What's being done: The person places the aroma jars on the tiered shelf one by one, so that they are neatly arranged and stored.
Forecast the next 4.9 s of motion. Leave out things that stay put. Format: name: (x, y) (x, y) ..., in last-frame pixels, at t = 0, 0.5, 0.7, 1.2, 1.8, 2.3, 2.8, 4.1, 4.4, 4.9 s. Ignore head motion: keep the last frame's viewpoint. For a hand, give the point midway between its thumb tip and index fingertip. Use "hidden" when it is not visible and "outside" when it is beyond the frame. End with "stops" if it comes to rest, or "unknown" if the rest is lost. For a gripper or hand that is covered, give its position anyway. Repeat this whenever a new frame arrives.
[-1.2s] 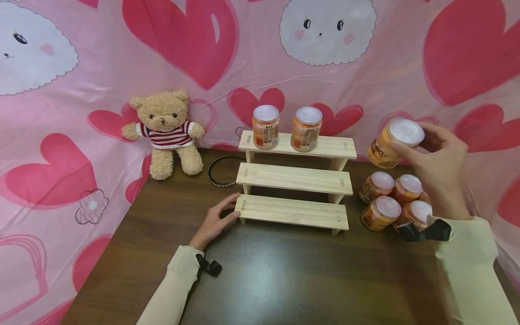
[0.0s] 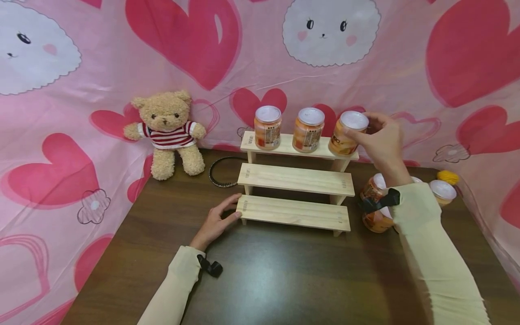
right hand: (354, 120) (352, 120) (355, 119) (380, 124) (422, 154) (446, 187) (443, 208) (428, 216) stops

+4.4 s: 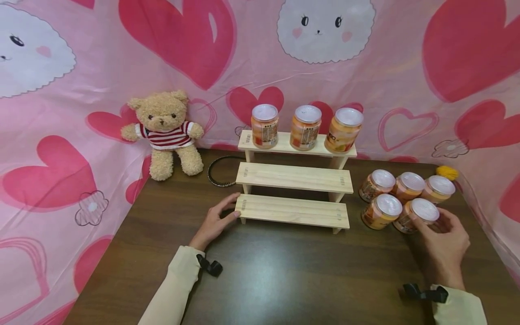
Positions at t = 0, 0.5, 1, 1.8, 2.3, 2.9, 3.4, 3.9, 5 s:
orange aroma jar with white lid: (417, 216) (418, 218) (425, 218) (438, 215) (441, 212) (424, 207) (397, 204) (373, 202) (326, 189)
right hand: (427, 212) (429, 214) (439, 213) (453, 212) (458, 209) (441, 204) (414, 199) (389, 194) (335, 183)

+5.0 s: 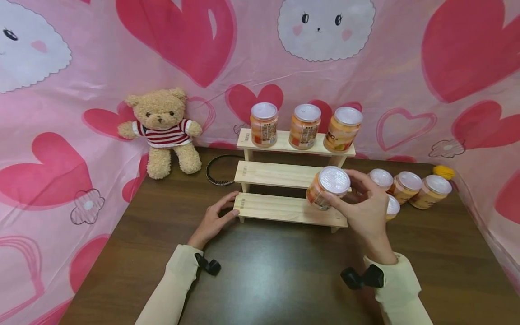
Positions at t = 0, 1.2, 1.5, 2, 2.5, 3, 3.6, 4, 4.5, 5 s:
orange aroma jar with white lid: (327, 188) (292, 175) (286, 172) (276, 166) (267, 164) (264, 162) stops
right hand: (334, 182) (295, 167) (288, 163) (276, 158) (266, 155) (263, 153) (264, 153) (275, 156) (286, 164) (306, 173)

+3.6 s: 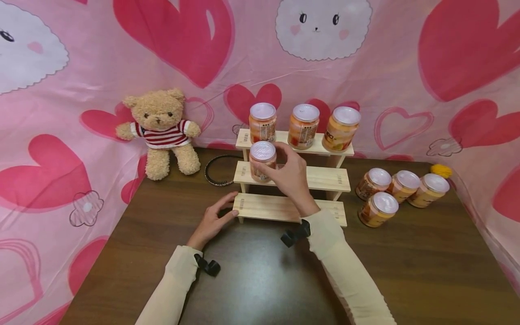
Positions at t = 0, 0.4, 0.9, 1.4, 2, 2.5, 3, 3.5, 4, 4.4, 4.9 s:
right hand: (263, 153) (274, 156) (285, 164) (305, 173) (327, 181) (352, 186) (374, 191) (396, 198) (400, 202) (393, 205) (389, 206)

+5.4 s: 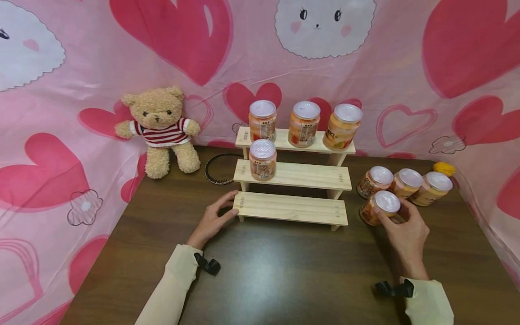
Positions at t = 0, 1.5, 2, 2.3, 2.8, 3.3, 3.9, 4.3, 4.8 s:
orange aroma jar with white lid: (379, 208) (388, 205) (392, 203) (393, 200) (391, 195) (382, 188) (366, 179) (355, 173) (338, 167)
right hand: (390, 204) (399, 201) (403, 198) (405, 195) (404, 190) (394, 181) (377, 171) (364, 165) (345, 159)

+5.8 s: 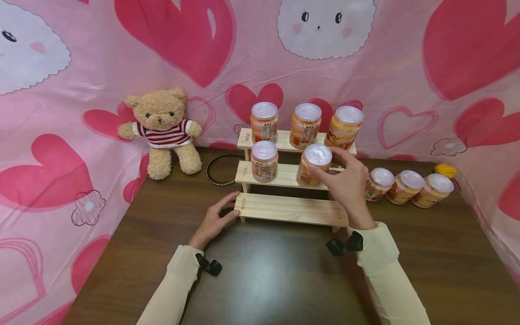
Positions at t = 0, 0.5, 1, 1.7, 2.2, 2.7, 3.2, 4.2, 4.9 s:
orange aroma jar with white lid: (314, 165) (307, 165) (304, 164) stops
right hand: (319, 156) (311, 157) (307, 156) (306, 155) (315, 160) (335, 169) (357, 179) (399, 187) (424, 190)

